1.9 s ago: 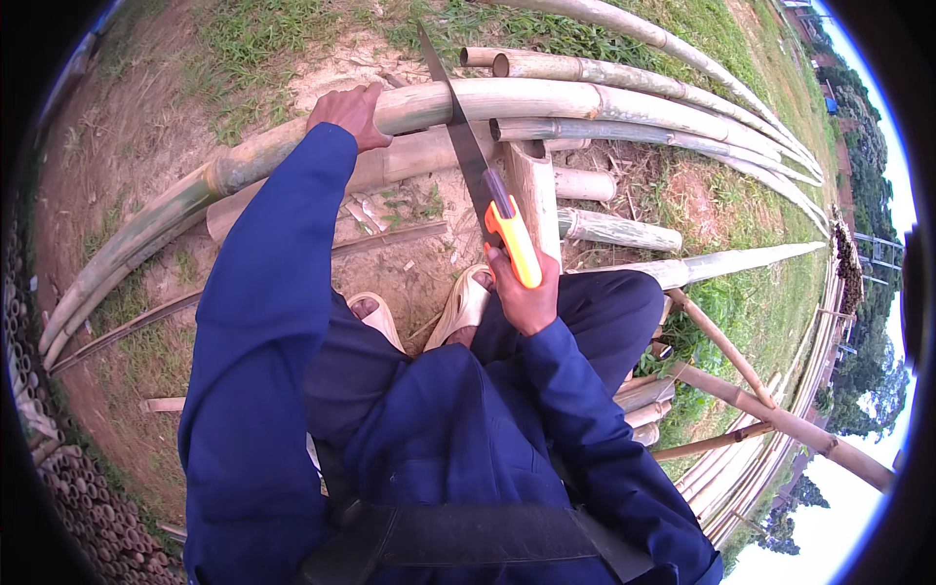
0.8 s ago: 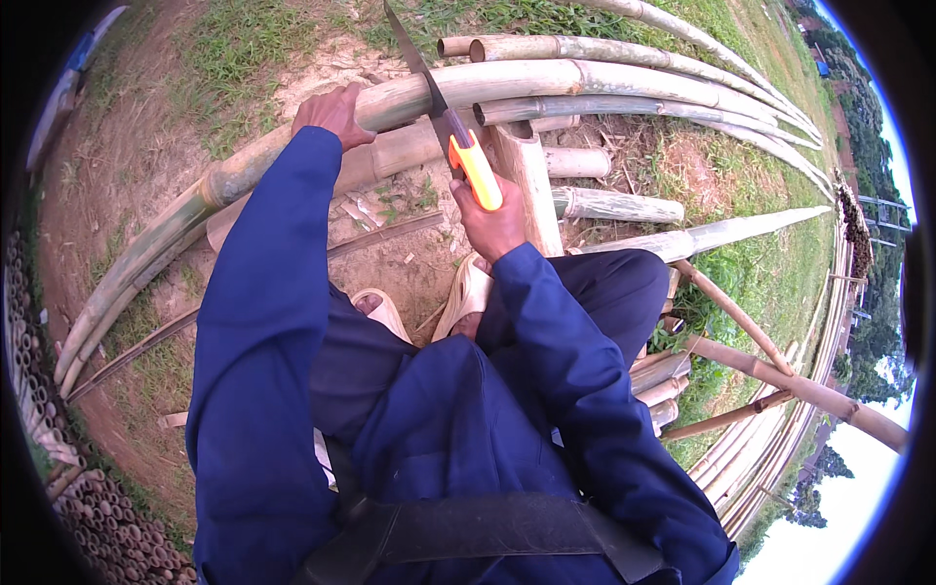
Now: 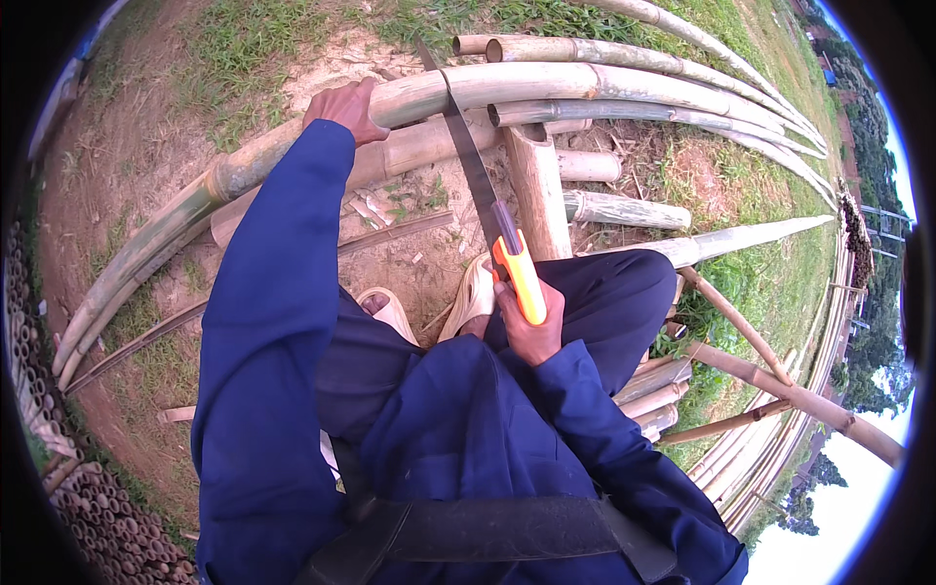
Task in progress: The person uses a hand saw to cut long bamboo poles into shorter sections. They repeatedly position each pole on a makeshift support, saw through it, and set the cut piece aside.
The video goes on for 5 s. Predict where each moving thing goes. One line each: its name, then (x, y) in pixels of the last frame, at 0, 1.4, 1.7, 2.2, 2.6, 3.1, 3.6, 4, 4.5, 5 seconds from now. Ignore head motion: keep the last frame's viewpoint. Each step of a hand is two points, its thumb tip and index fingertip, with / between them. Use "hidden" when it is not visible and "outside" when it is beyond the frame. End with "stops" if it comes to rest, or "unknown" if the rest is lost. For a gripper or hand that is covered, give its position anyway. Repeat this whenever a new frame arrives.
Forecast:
hand saw with orange handle: (499, 219) (657, 280) (632, 246) (624, 237) (632, 238) (642, 198) stops
thick long bamboo pole: (526, 82) (623, 82) (640, 80) (650, 87) (515, 79) (417, 116) (419, 110) (267, 154) (293, 154) (276, 225)
green bamboo section: (218, 183) (239, 154) stops
left hand: (380, 129)/(362, 95) (486, 110)/(464, 52) (485, 118)/(477, 62) (469, 114)/(460, 67) (271, 188)/(266, 135) (137, 233)/(136, 190) (466, 135)/(459, 84) (370, 149)/(376, 99) (136, 273)/(104, 272) (199, 256)/(208, 295)
right hand: (492, 278)/(495, 270) (639, 305)/(643, 307) (610, 298)/(615, 300) (586, 293)/(600, 279) (600, 302)/(618, 280) (653, 256)/(669, 235) (620, 234)/(655, 207) (633, 240)/(655, 217) (619, 234)/(650, 198) (545, 159)/(535, 87)

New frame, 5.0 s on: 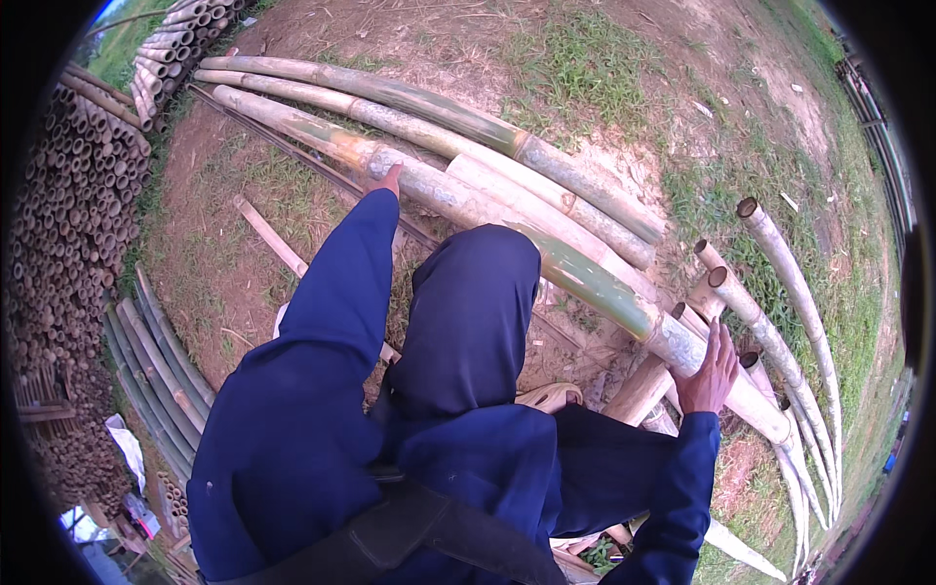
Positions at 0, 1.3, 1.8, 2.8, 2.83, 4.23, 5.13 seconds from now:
thick long bamboo pole: (519, 234) (463, 197) (469, 221) (469, 221) (469, 221) (469, 221) (499, 241)
thin bamboo measuring strip: (348, 183) (371, 209) (370, 211) (423, 181) (422, 179) (470, 195) (446, 193)
left hand: (401, 159)/(370, 186) (353, 201)/(339, 211) (382, 203)/(376, 210) (446, 179)/(441, 181) (448, 176)/(442, 179) (588, 272)/(604, 219) (585, 309)/(607, 266)
right hand: (675, 367)/(716, 319) (552, 282)/(572, 238) (528, 326)/(535, 300) (617, 317)/(622, 288) (618, 314)/(625, 285) (599, 290)/(610, 267) (742, 376)/(744, 380)

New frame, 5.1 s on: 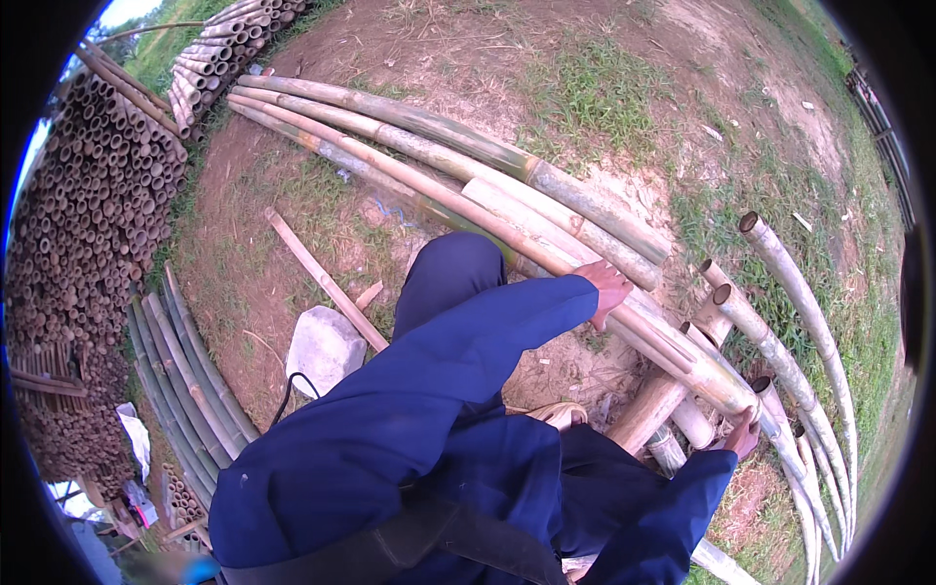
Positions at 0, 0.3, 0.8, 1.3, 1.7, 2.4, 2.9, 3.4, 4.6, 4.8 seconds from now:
hand saw with orange handle: hidden hidden hidden (693, 471) (684, 482) (701, 498) (628, 415) (604, 430) (655, 344) (668, 357)
thick long bamboo pole: (512, 256) (521, 252) (486, 219) (557, 278) (560, 277) (553, 270) (571, 280) (570, 279) (564, 275) (498, 227)
thin bamboo measuring strip: (468, 212) (469, 208) (478, 196) (485, 213) (491, 213) (484, 209) (480, 206) (483, 208) (477, 208) (477, 193)
left hand: (595, 331)/(618, 289) (604, 330)/(626, 289) (558, 289)/(590, 250) (543, 285)/(583, 243) (571, 278)/(584, 244) (581, 275)/(586, 237) (562, 295)/(586, 249) (561, 295)/(578, 250) (565, 297)/(581, 252) (596, 294)/(598, 258)
right hand: (751, 405)/(755, 411) (754, 405)/(754, 412) (723, 383)/(724, 394) (652, 504)/(658, 505) (611, 508)/(626, 504) (654, 554)/(648, 555) (578, 466)/(586, 462) (555, 478)/(574, 466) (609, 393)/(607, 402) (629, 403)/(621, 416)

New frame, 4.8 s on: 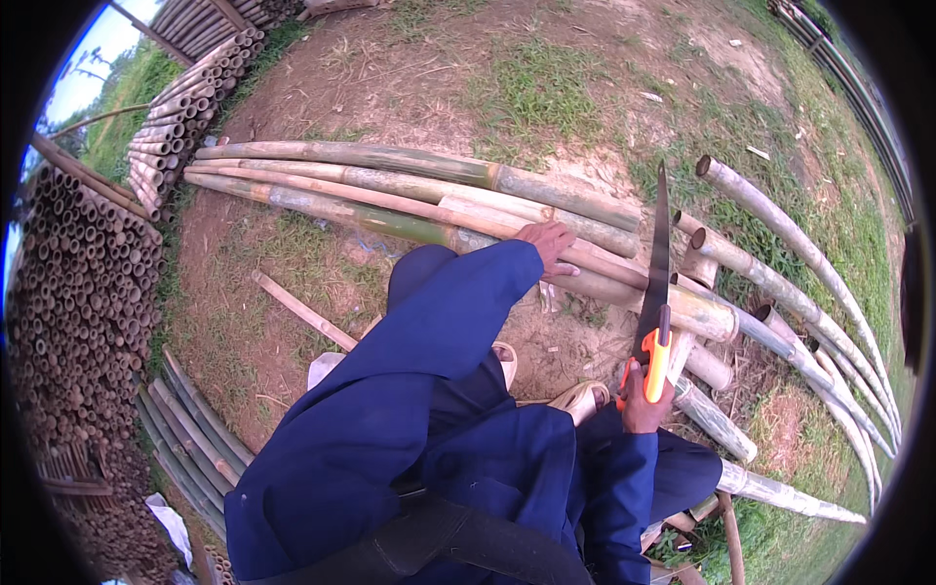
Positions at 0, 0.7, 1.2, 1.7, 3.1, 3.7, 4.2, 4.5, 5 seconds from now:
hand saw with orange handle: (657, 307) (652, 295) (654, 302) (653, 298) (642, 325) (620, 392) (623, 391) (643, 319) (634, 336)
thick long bamboo pole: (468, 241) (454, 240) (454, 240) (454, 240) (494, 250) stops
thin bamboo measuring strip: (439, 214) (385, 253) (377, 255) (364, 257) (379, 274) stops
left hand: (574, 274)/(567, 242) (540, 296)/(534, 292) (523, 304)/(523, 293) (518, 310)/(525, 293) (565, 295)/(583, 254) (568, 293)/(581, 252) (562, 296)/(580, 253) (571, 293)/(587, 252) (569, 292)/(585, 249)
right hand: (635, 360)/(632, 375) (634, 356)/(634, 368) (637, 357)/(637, 372) (636, 357)/(637, 370) (609, 380)/(616, 375) (584, 450)/(598, 437) (586, 447)/(597, 435) (609, 369)/(615, 369) (604, 388)/(607, 391)

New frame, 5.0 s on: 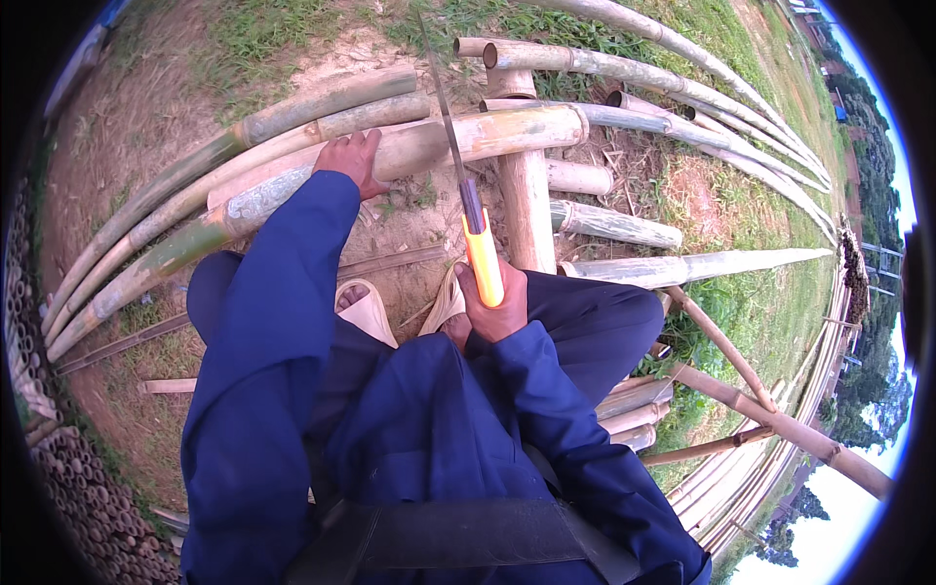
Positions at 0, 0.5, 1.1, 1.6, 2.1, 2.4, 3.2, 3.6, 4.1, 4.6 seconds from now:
hand saw with orange handle: (468, 193) (469, 174) (496, 244) (467, 216) (496, 281) (471, 173) (492, 263) (498, 284) stops
left hand: (381, 185)/(374, 133) (382, 184)/(375, 131) (379, 184)/(369, 136) (373, 189)/(363, 136) (364, 181)/(354, 130) (385, 175)/(377, 124) (381, 189)/(370, 136) stops
right hand: (467, 266)/(473, 267) (461, 248)/(469, 251) (496, 325)/(500, 304) (465, 290)/(474, 285) (499, 360)/(505, 338) (465, 245)/(474, 248) (496, 344)/(498, 322) (502, 356)/(506, 331) stops

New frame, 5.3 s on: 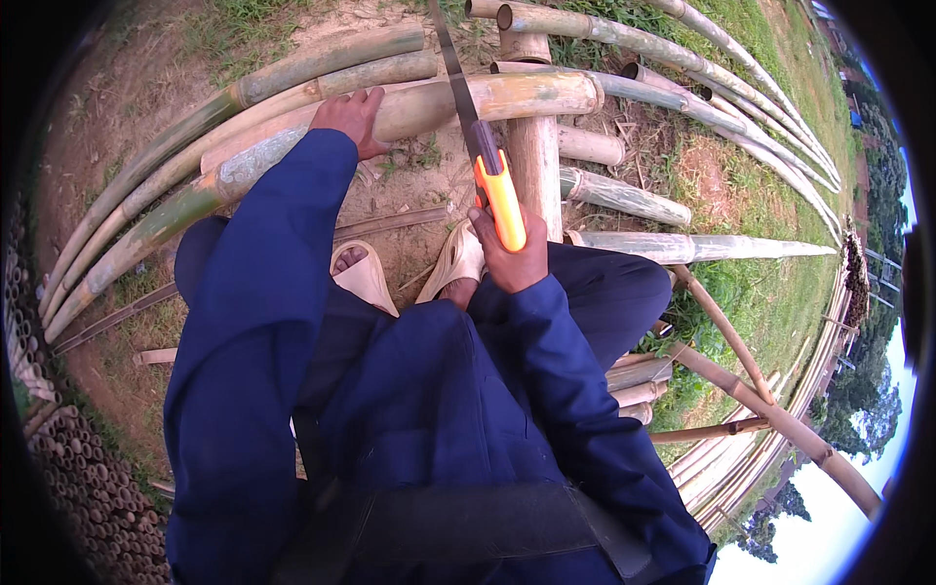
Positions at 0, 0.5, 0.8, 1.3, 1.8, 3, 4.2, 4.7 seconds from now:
hand saw with orange handle: (480, 139) (479, 142) (495, 192) (500, 203) (494, 211) (492, 211) (496, 238) (512, 160)
left hand: (385, 152)/(376, 99) (384, 150)/(375, 98) (384, 147)/(377, 95) (387, 150)/(380, 94) (387, 147)/(380, 92) (383, 148)/(373, 95) (383, 154)/(376, 103) (409, 145)/(402, 92)
right hand: (473, 226)/(479, 222) (469, 220)/(478, 222) (491, 279)/(495, 268) (496, 283)/(501, 268) (490, 293)/(494, 286) (488, 287)/(496, 277) (494, 303)/(499, 282) (511, 237)/(514, 226)

